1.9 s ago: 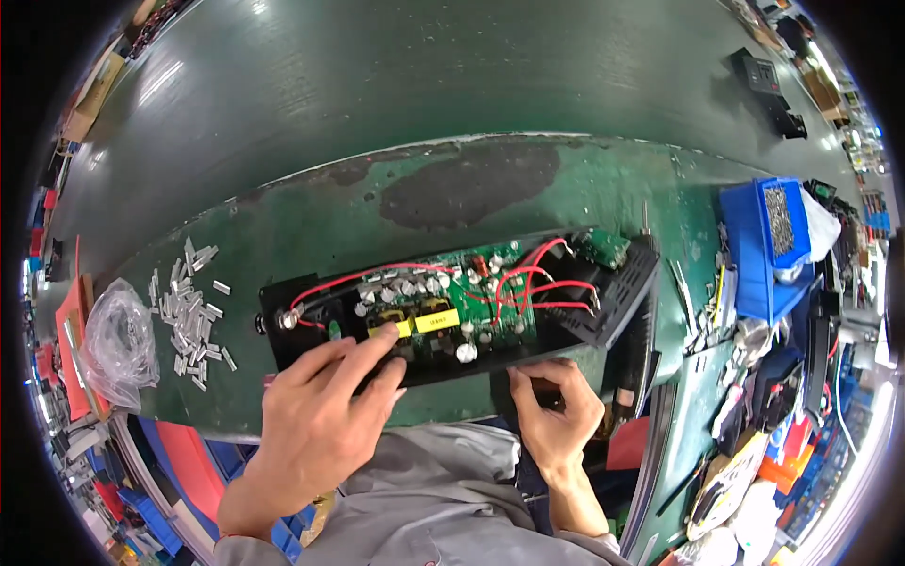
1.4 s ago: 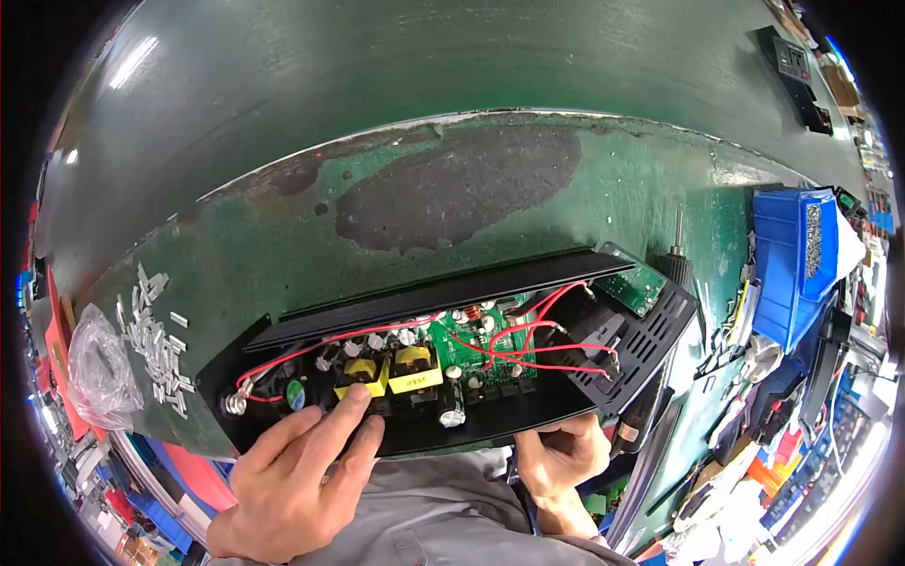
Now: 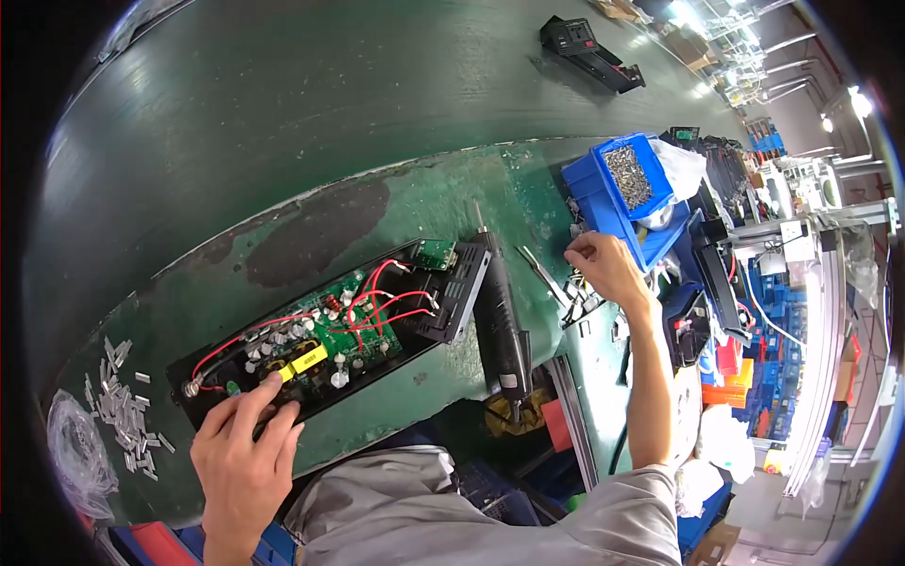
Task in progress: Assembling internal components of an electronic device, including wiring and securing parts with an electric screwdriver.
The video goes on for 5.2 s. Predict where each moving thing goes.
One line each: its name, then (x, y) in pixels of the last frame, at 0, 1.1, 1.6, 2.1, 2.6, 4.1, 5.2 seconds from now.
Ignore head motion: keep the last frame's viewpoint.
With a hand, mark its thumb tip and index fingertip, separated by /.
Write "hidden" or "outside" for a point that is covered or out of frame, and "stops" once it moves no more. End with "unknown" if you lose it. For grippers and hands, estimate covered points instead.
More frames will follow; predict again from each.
open black inverter with circuit board: (337, 337) (351, 359) (351, 364) (349, 371) (355, 356) (319, 354) (315, 363)
black inverter with raised socket panel: (591, 54) (591, 54) (591, 54) (591, 54) (591, 54) (591, 54) (475, 31)
black electric screwdriver: (503, 328) (503, 328) (503, 328) (503, 328) (503, 328) (521, 288) (494, 322)
left hand: (289, 434)/(285, 412) (289, 437)/(288, 416) (288, 440)/(289, 416) (285, 442)/(289, 419) (294, 437)/(293, 414) (274, 447)/(262, 433) (104, 468)/(128, 429)
right hand: (569, 257)/(572, 250) (387, 405)/(409, 405) (387, 409)/(422, 415) (385, 409)/(426, 422) (407, 393)/(395, 370) (505, 332)/(532, 312) (521, 69)/(517, 50)

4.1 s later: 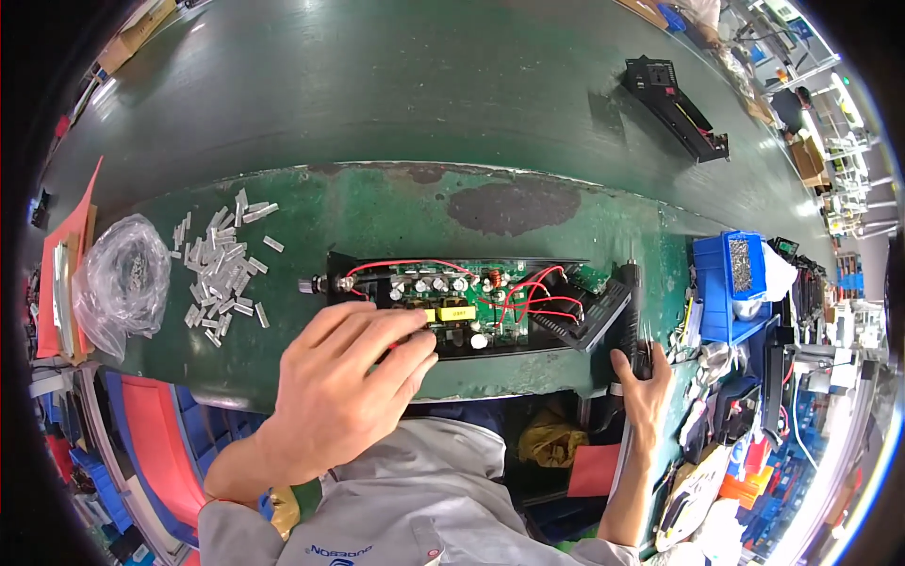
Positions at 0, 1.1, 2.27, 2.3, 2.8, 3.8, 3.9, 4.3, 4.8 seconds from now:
open black inverter with circuit board: (478, 306) (484, 310) (478, 311) (474, 310) (479, 291) (461, 293) stops
black inverter with raised socket panel: (676, 110) (650, 100) (640, 207) stops
black electric screwdriver: (632, 325) (615, 339) stops
metal tweezers: hidden hidden (238, 343) (239, 343) (229, 371) (170, 356) (171, 356) (182, 360) (164, 335)
left hand: (417, 366)/(425, 346) (187, 304)/(243, 283) (226, 355)/(227, 338) (228, 358)/(229, 340) (245, 366)/(237, 346) (164, 356)/(168, 341) (166, 354)/(167, 340) (166, 366)/(170, 348) (157, 341)/(158, 321)
right hand: (610, 355)/(631, 350) (677, 146)/(678, 128) (533, 376)/(530, 353) (531, 372)/(525, 350) (538, 343)/(534, 317) (230, 279)/(225, 271) (220, 278)/(214, 273) (227, 289)/(222, 288) (221, 261)/(206, 242)

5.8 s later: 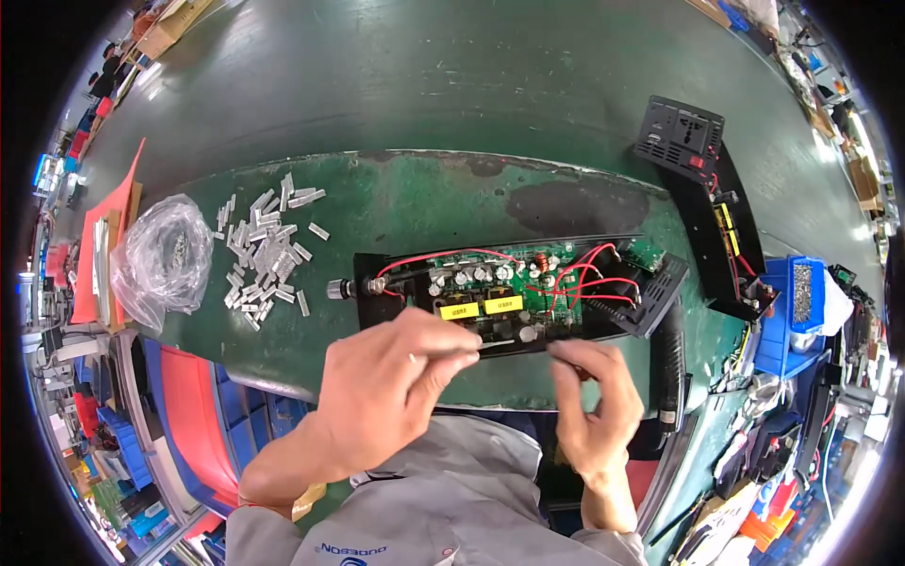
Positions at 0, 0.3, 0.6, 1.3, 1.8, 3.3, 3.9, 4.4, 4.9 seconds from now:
black electric screwdriver: (667, 361) (667, 361) (667, 361) (490, 450) (501, 453) (496, 462) (489, 469) (607, 450) (681, 344)
metal tweezers: (445, 352) (447, 356) (448, 359) (450, 366) (448, 375) hidden hidden (403, 409) (237, 324)
left hand: (458, 358)/(463, 343) (466, 373)/(479, 352) (461, 379)/(481, 354) (460, 360)/(469, 342) (453, 365)/(467, 351) (455, 392)/(459, 363) (454, 393)/(481, 353) (393, 350)/(403, 317) (240, 310)/(233, 294)
right hand: (555, 369)/(556, 350) (626, 398)/(635, 389) (673, 387)/(703, 371) (480, 498)/(498, 473) (539, 479)/(491, 478) (529, 482)/(476, 479) (521, 468)/(446, 491) (602, 478)/(582, 454) (698, 366)/(724, 358)

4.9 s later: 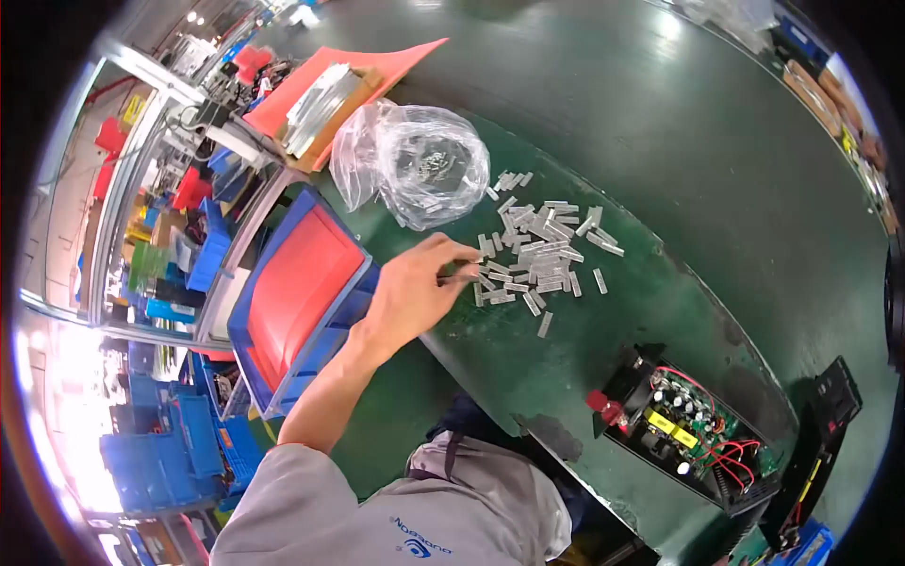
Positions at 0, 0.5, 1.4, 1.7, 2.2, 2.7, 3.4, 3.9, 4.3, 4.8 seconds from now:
black electric screwdriver: (724, 538) (724, 538) (724, 538) (724, 538) (734, 528) (655, 560) (589, 541) (593, 543) stops
metal tweezers: (455, 279) (533, 339) (692, 468) (697, 459) (682, 460) (677, 475) stops
small metal clamp bar: hidden hidden (678, 495) (694, 504) (703, 473) stops
left hand: (468, 271)/(472, 253) (501, 263)/(505, 254) (699, 494)/(706, 475) (693, 475)/(699, 461) (679, 466)/(694, 459) (676, 477)/(696, 472) stops
right hand: (725, 554)/(741, 560) (710, 527)/(725, 522) (679, 505)/(682, 497) (684, 505)/(690, 495) (710, 555)/(728, 554) outside outside/(561, 551) outside/(569, 553) stops

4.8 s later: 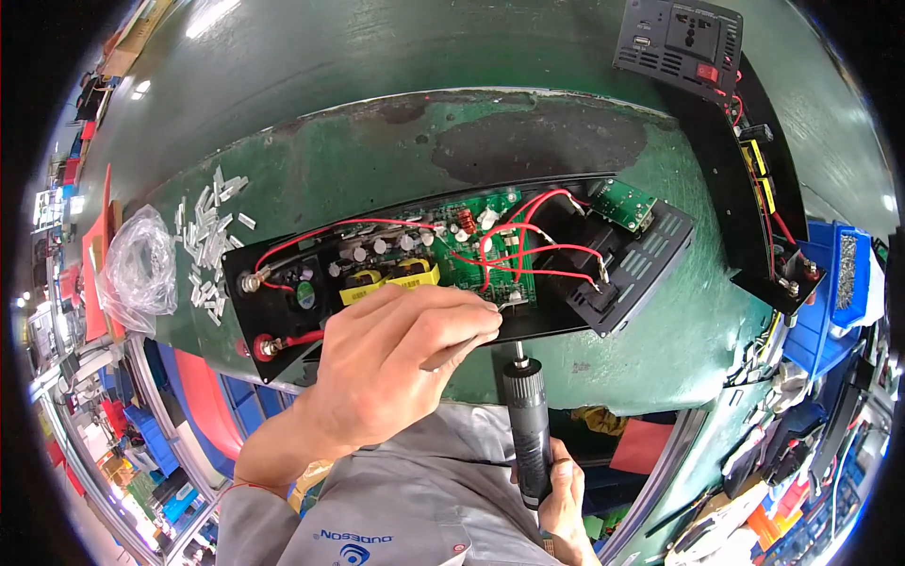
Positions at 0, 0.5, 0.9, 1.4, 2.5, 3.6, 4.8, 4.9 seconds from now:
black electric screwdriver: (529, 429) (525, 430) (526, 433) (525, 437) (681, 344) stops
metal tweezers: (460, 347) (493, 371) (493, 387) (502, 390) (207, 312) hidden hidden (283, 448)
small metal clamp bar: hidden hidden hidden hidden hidden hidden (418, 417) (456, 367)
left hand: (477, 332)/(482, 317) (467, 369)/(497, 324) (458, 362)/(487, 314) (449, 371)/(468, 323) (214, 304)/(205, 295) (240, 282)/(233, 273) (249, 469)/(356, 410) (208, 461)/(347, 371)
right hand: (561, 462)/(521, 441) (505, 479)/(514, 455) (559, 466)/(514, 454) (545, 461)/(515, 452) (705, 370)/(739, 361) (554, 366)/(558, 354) (430, 415)/(429, 407) (466, 373)/(465, 354)

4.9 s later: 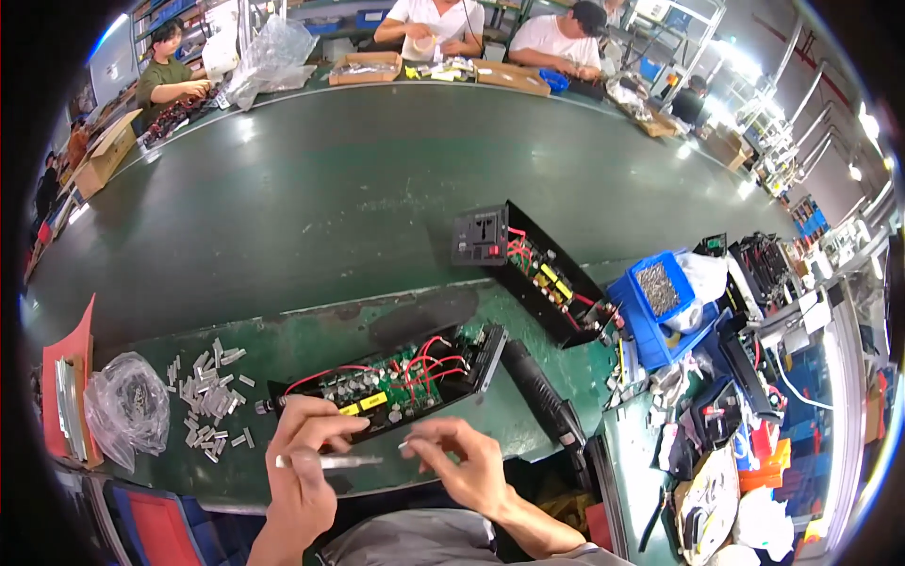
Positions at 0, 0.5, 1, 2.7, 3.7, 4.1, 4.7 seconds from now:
black electric screwdriver: (542, 393) (542, 393) (542, 393) (480, 508) (459, 508) (457, 506) (462, 527)
metal tweezers: (328, 461) (384, 401) (377, 413) (385, 437) (390, 437) (390, 436) (332, 445)
small metal clamp bar: (406, 447) (439, 417) (410, 407) (408, 403) (409, 405) (408, 403) hidden
left hand: (296, 448)/(353, 429) (390, 412)/(389, 398) (391, 418)/(384, 404) (391, 433)/(392, 412) (396, 434)/(394, 414) (396, 435)/(396, 416) (395, 453)/(396, 427)
right hand: (413, 450)/(408, 437) (449, 422)/(440, 413) (433, 434)/(443, 430) (473, 555)/(484, 535) (501, 510)/(455, 535) (499, 513)/(452, 534) (482, 550)/(467, 549)

